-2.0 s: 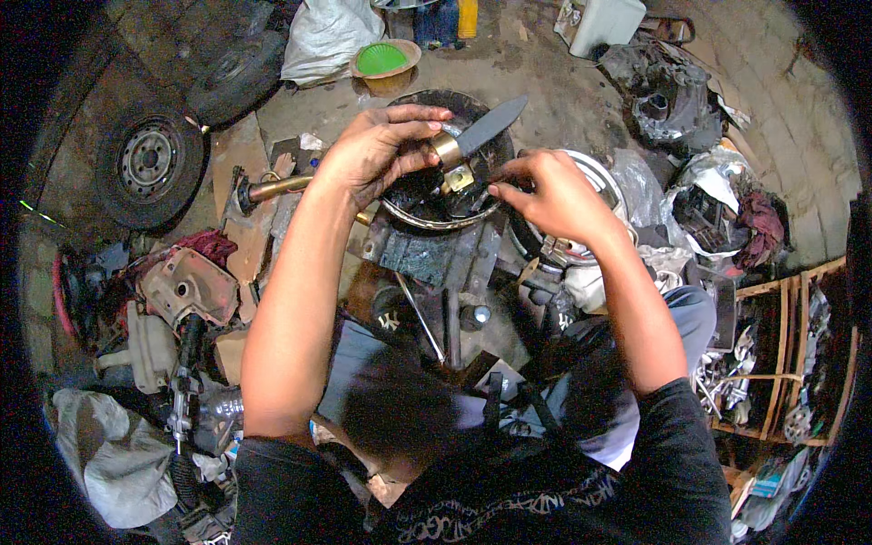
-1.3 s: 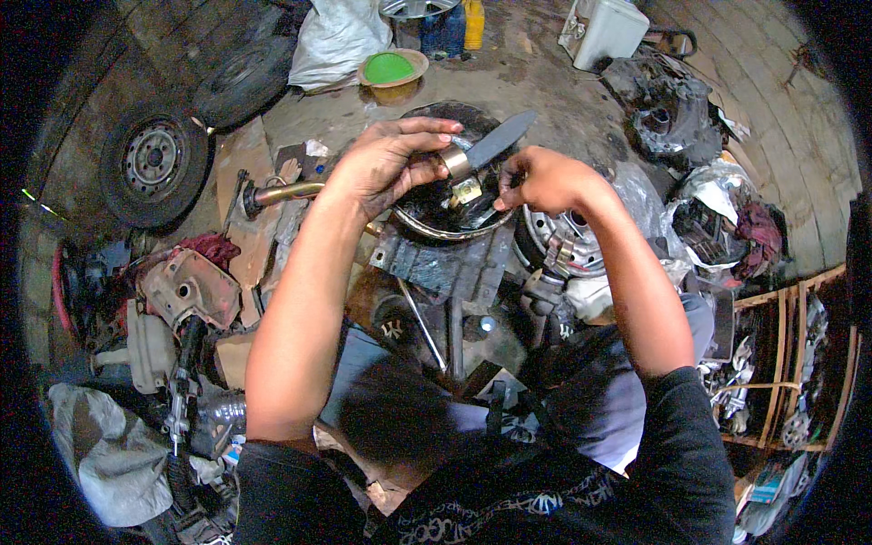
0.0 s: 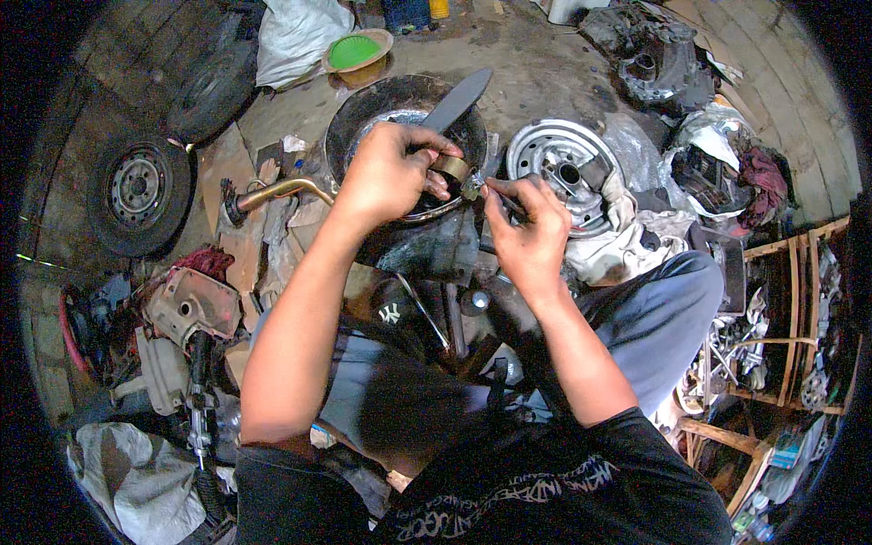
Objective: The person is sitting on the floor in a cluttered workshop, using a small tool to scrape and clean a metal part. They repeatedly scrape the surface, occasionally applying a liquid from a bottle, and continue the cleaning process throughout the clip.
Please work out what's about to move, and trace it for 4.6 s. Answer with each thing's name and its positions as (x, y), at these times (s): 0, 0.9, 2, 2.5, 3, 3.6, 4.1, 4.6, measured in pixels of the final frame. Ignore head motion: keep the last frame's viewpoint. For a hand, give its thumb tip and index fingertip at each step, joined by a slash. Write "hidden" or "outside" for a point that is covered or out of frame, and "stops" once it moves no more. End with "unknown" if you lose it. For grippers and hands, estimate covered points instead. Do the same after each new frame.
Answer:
small thin metal scraper: (501, 200) (493, 200) (495, 200) (495, 196) (525, 199) (549, 180) (500, 196) (500, 199)
left hand: (428, 156)/(451, 156) (450, 182)/(456, 167) (453, 184)/(457, 163) (454, 183)/(458, 168) (454, 182)/(456, 167) (452, 186)/(456, 168) (451, 197)/(457, 173) (450, 205)/(458, 174)
right hand: (491, 197)/(495, 187) (481, 199)/(490, 193) (479, 193)/(492, 195) (483, 193)/(494, 192) (523, 204)/(517, 192) (529, 187)/(537, 178) (504, 201)/(508, 192) (490, 202)/(494, 195)

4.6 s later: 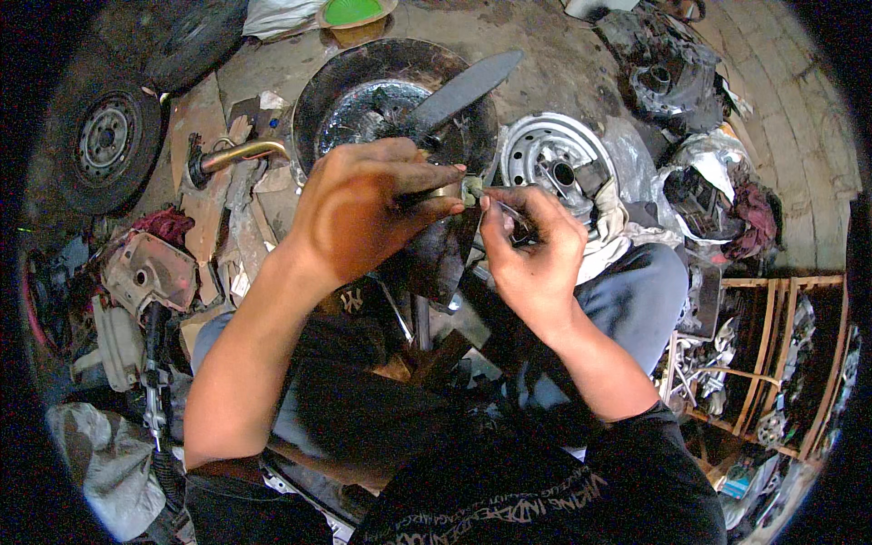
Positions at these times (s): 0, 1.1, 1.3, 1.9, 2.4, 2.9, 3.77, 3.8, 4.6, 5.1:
small thin metal scraper: (504, 207) (505, 199) (507, 197) (513, 184) (504, 191) (499, 192) (495, 192) (495, 192) (495, 192) (498, 203)
right hand: (491, 209)/(497, 201) (490, 206)/(501, 206) (489, 203)/(498, 203) (510, 190)/(503, 168) (502, 196)/(499, 185) (490, 199)/(504, 185) (484, 192)/(502, 185) (486, 190)/(504, 183) (485, 190)/(499, 177) (483, 209)/(492, 184)

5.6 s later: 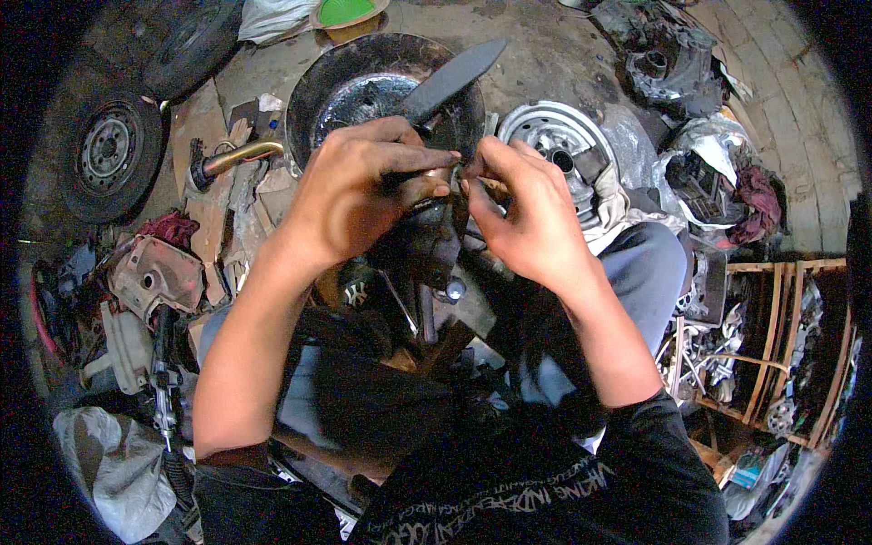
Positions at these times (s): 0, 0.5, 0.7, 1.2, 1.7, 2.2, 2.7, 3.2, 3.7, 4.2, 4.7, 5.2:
brass-colored metal clamp bracket: (447, 176) (448, 176) (446, 176) (449, 177) (450, 177) (450, 177) (442, 175) (437, 173) (440, 169) (443, 132) (367, 54) (328, 100)
small thin metal scraper: (486, 183) (489, 187) (486, 185) (490, 182) (489, 176) (488, 172) (486, 191) (484, 191) (488, 181) (518, 223) hidden hidden
left hand: (431, 187)/(453, 155) (435, 187)/(449, 158) (432, 184)/(451, 156) (434, 189)/(450, 156) (431, 186)/(450, 155) (437, 188)/(447, 153) (425, 188)/(443, 150) (428, 185)/(429, 160) (425, 171)/(430, 155) (432, 128)/(437, 121) (349, 52)/(359, 39) (341, 69)/(354, 57)
right hand: (477, 196)/(475, 159) (480, 201)/(473, 157) (480, 197)/(475, 164) (484, 190)/(487, 159) (482, 191)/(478, 147) (481, 186)/(480, 154) (483, 206)/(492, 179) (477, 203)/(487, 181) (481, 186)/(491, 174) (514, 222)/(512, 211) (496, 151)/(493, 134) (524, 179)/(539, 137)

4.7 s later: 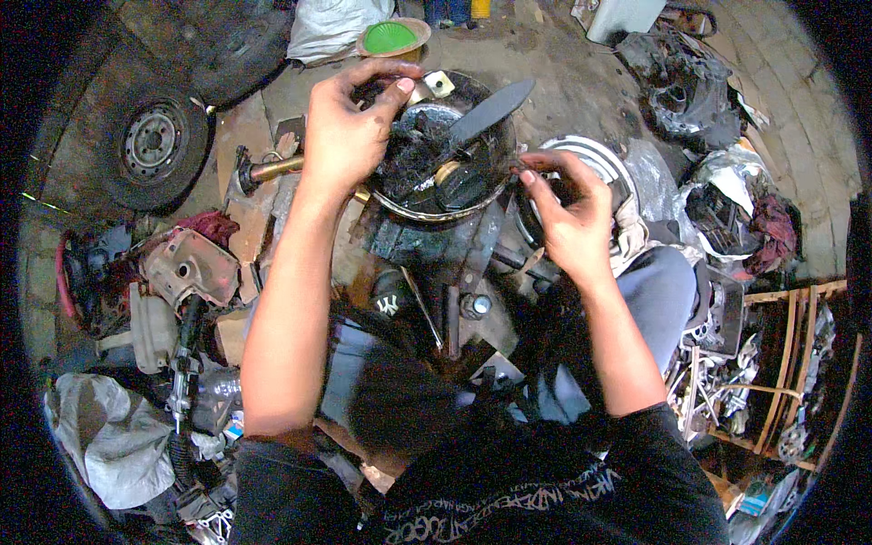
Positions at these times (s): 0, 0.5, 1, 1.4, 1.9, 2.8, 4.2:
brass-colored metal clamp bracket: (424, 87) (387, 122) (410, 111) (435, 137) (453, 144) (458, 157) (463, 168)
clear plastic bottle: (474, 308) (474, 308) (474, 308) (479, 306) (559, 288) (574, 203) (585, 200)
left hand: (410, 84)/(417, 73) (400, 97)/(410, 87) (406, 88)/(423, 77) (437, 130)/(451, 112) (451, 155)/(453, 123) (455, 163)/(463, 134) (461, 137)/(449, 127)
right hand: (525, 175)/(523, 161) (549, 203)/(563, 166) (482, 339)/(495, 286) (468, 322)/(484, 286) (554, 261)/(578, 225) (583, 232)/(557, 148) (596, 218)/(573, 157)

